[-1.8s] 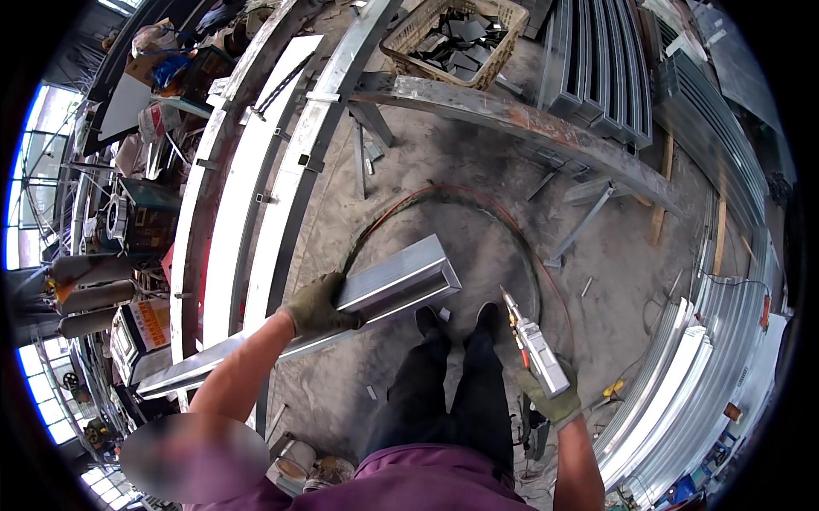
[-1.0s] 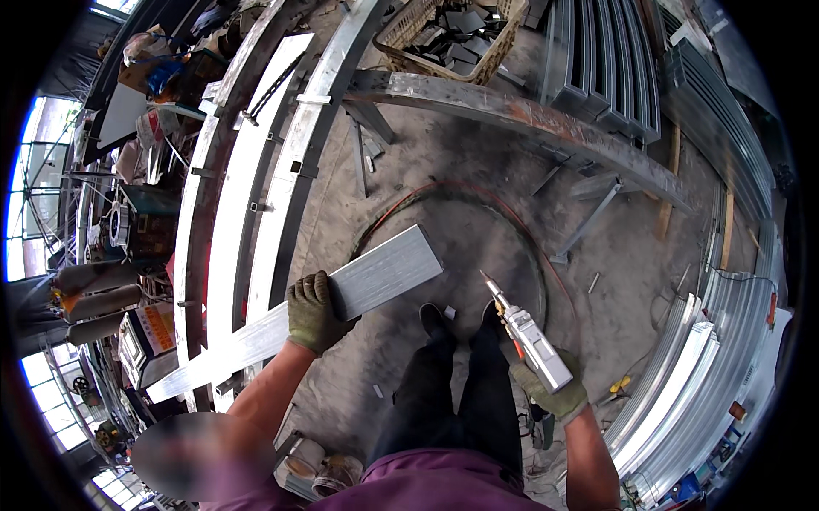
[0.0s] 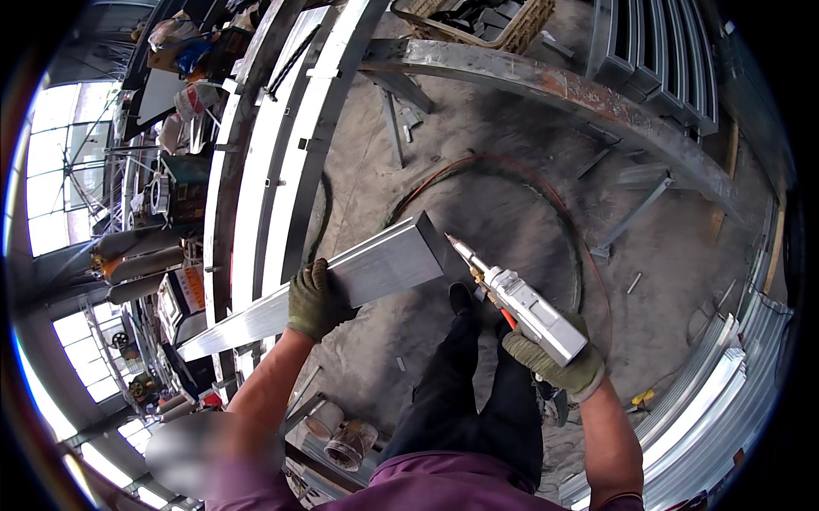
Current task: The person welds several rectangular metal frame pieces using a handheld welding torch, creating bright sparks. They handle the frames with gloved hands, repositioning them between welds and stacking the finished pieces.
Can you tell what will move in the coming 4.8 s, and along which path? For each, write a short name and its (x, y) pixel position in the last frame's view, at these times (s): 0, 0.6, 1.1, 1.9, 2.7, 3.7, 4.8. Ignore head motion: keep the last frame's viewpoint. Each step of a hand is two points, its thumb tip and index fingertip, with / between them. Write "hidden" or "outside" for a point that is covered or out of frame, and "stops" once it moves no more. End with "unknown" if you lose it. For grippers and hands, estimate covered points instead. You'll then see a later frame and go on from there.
silver handheld welding torch: (531, 313) (525, 287) (537, 297) (527, 296) (525, 295) (527, 300) (529, 302)
right hand: (509, 348)/(513, 328) (512, 332)/(507, 313) (528, 343)/(521, 327) (520, 343)/(511, 331) (523, 342)/(509, 333) (518, 340)/(511, 324) (521, 346)/(514, 317)

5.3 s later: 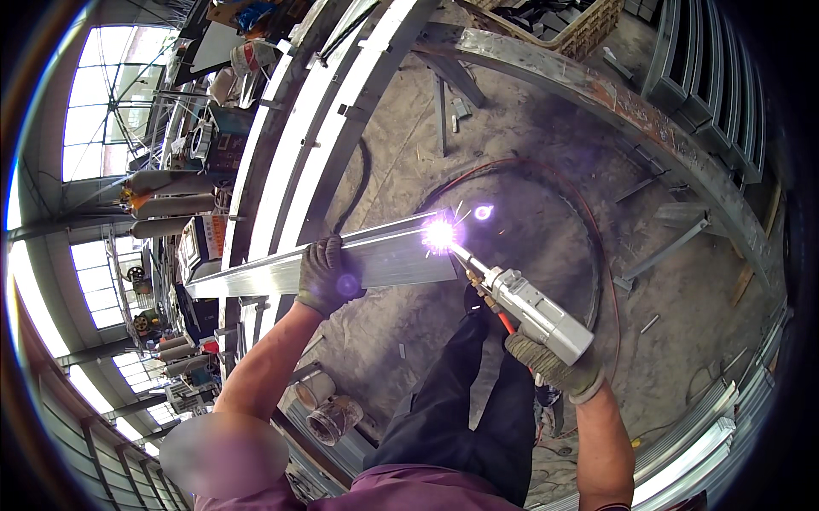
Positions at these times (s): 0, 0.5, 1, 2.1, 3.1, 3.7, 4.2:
silver handheld welding torch: (535, 310) (535, 313) (535, 316) (538, 321) (539, 326) stops
right hand: (515, 351)/(514, 324) (515, 353)/(515, 327) (519, 357)/(518, 326) (518, 357)/(519, 331) (520, 362)/(521, 331) stops

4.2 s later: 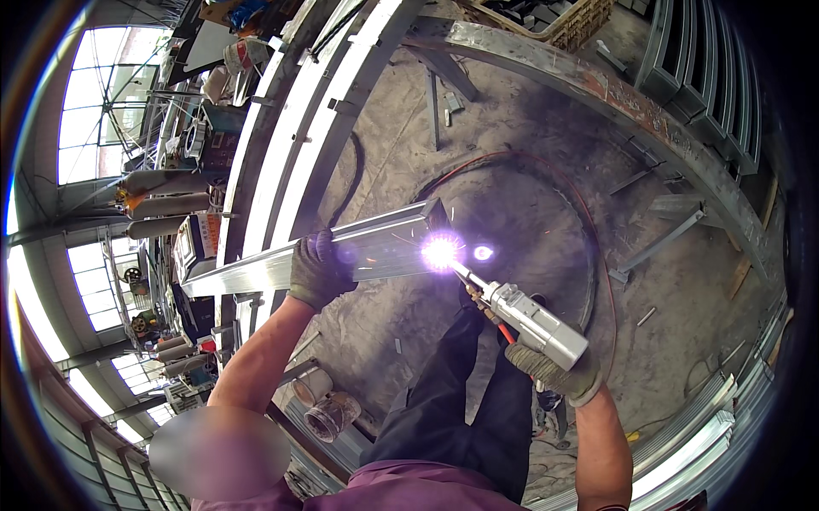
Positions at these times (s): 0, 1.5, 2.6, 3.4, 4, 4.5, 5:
long rectangular galvanized metal frame: hidden (288, 268) (287, 269) (286, 263) (304, 264) (296, 256) (298, 231)
silver handheld welding torch: (532, 322) (536, 329) (537, 332) (537, 331) (574, 385) (528, 420) (610, 344)
right hand: (519, 356)/(516, 324) (525, 366)/(522, 327) (527, 367)/(520, 339) (523, 358)/(533, 339) (557, 386)/(572, 376) (542, 403)/(560, 395) (591, 342)/(610, 337)

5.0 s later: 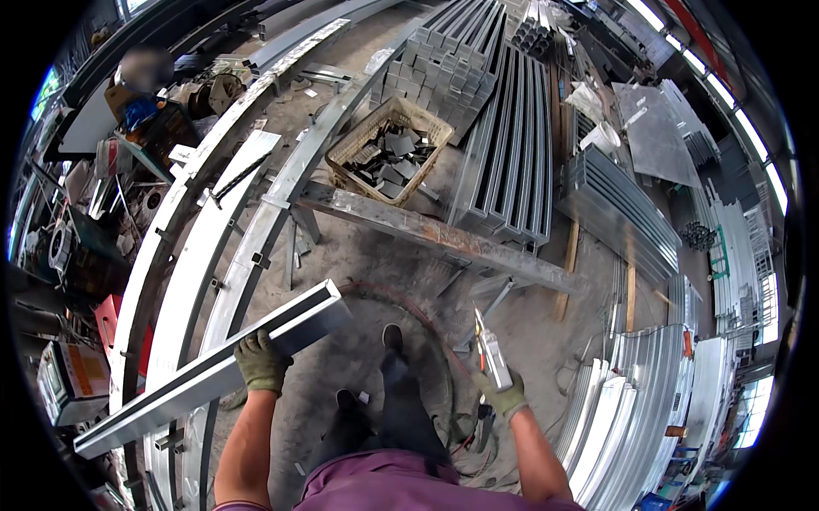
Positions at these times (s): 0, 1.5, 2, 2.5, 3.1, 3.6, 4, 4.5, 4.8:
long rectangular galvanized metal frame: (223, 370) (222, 381) (213, 380) (213, 401) (173, 414) (188, 422) (211, 409) (283, 391) (293, 395)
silver handheld welding torch: (493, 356) (447, 190) stops
left hand: (292, 361)/(260, 331) (284, 377)/(262, 367) (290, 368)/(262, 354) (293, 371)/(275, 362) (223, 400)/(215, 390) (206, 445)/(199, 440) (177, 439)/(155, 422) (184, 429)/(184, 415) (184, 429)/(191, 418)
right hand: (476, 376)/(485, 371) (459, 231)/(466, 231) (511, 214)/(524, 211) (433, 228)/(430, 222) (232, 368)/(226, 351) (238, 380)/(242, 374) (290, 371)/(295, 371) (272, 394)/(277, 381) (268, 405)/(276, 415)

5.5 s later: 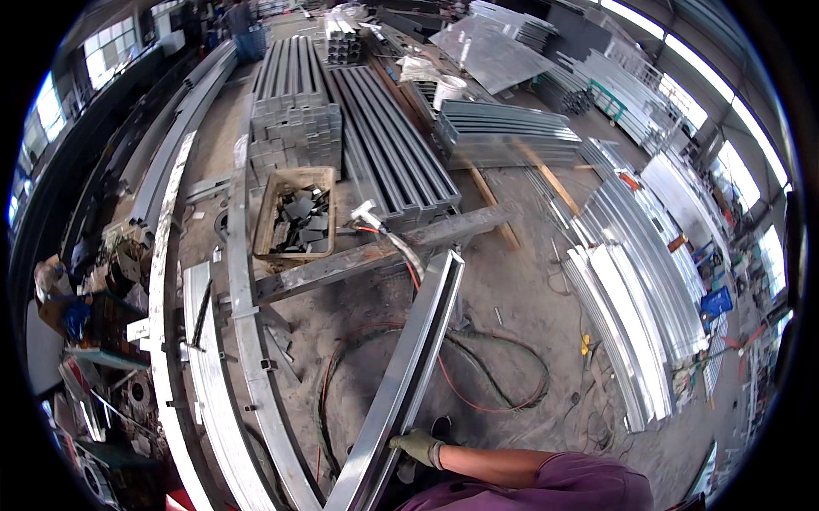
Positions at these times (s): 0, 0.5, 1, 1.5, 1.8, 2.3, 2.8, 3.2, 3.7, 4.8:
long rectangular galvanized metal frame: (389, 422) (399, 398) (457, 345) (504, 320) (518, 303) (544, 253) (550, 204) (542, 194) (538, 159) (518, 105)
left hand: outside outside/(359, 509) (424, 431)/(401, 430) (465, 376)/(446, 367) (513, 347)/(493, 338) (536, 302)/(514, 294) (530, 232)/(519, 226) (528, 190)/(515, 187) (529, 150)/(521, 149) (521, 130)/(520, 132)
right hand: (387, 442)/(390, 448) (434, 400)/(432, 402) (486, 335)/(483, 344) (530, 311)/(523, 318) (559, 282)/(554, 288) (568, 239)/(566, 247) (559, 201)/(557, 207) (548, 191)/(542, 190) (554, 162)/(550, 163) (553, 141)/(551, 143)

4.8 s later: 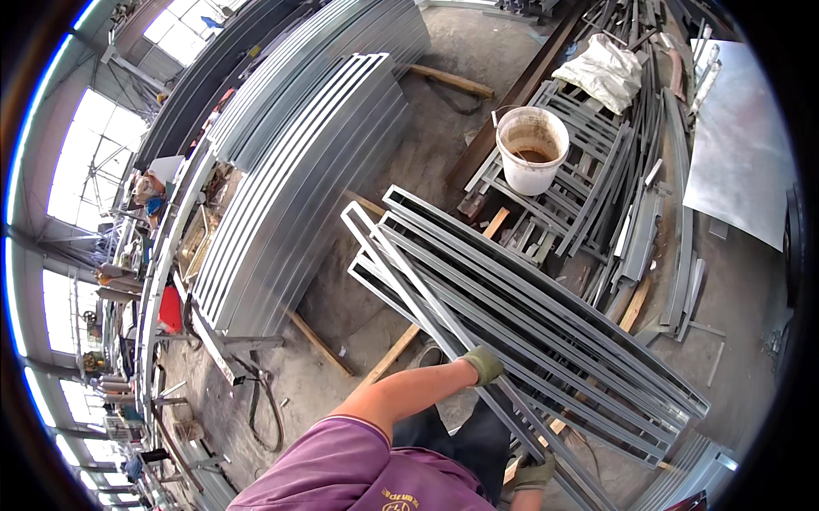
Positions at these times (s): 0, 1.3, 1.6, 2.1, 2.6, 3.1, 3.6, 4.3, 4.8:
long rectangular galvanized metal frame: (463, 355) (600, 335) (393, 302) stops
left hand: (489, 375)/(489, 373) (382, 412)/(375, 406) (390, 422)/(382, 418) (430, 411)/(429, 401) (348, 459)/(350, 458) (494, 494)/(503, 494) (446, 488)/(458, 489) (381, 506)/(388, 502) (360, 481)/(367, 472)
right hand: (548, 449)/(541, 445) (589, 358)/(584, 362) (596, 356)/(589, 361) (570, 427)/(567, 430) (495, 370)/(498, 374) (412, 328)/(418, 328) (400, 347)/(407, 342) (283, 409)/(287, 408) (273, 431)/(277, 428)

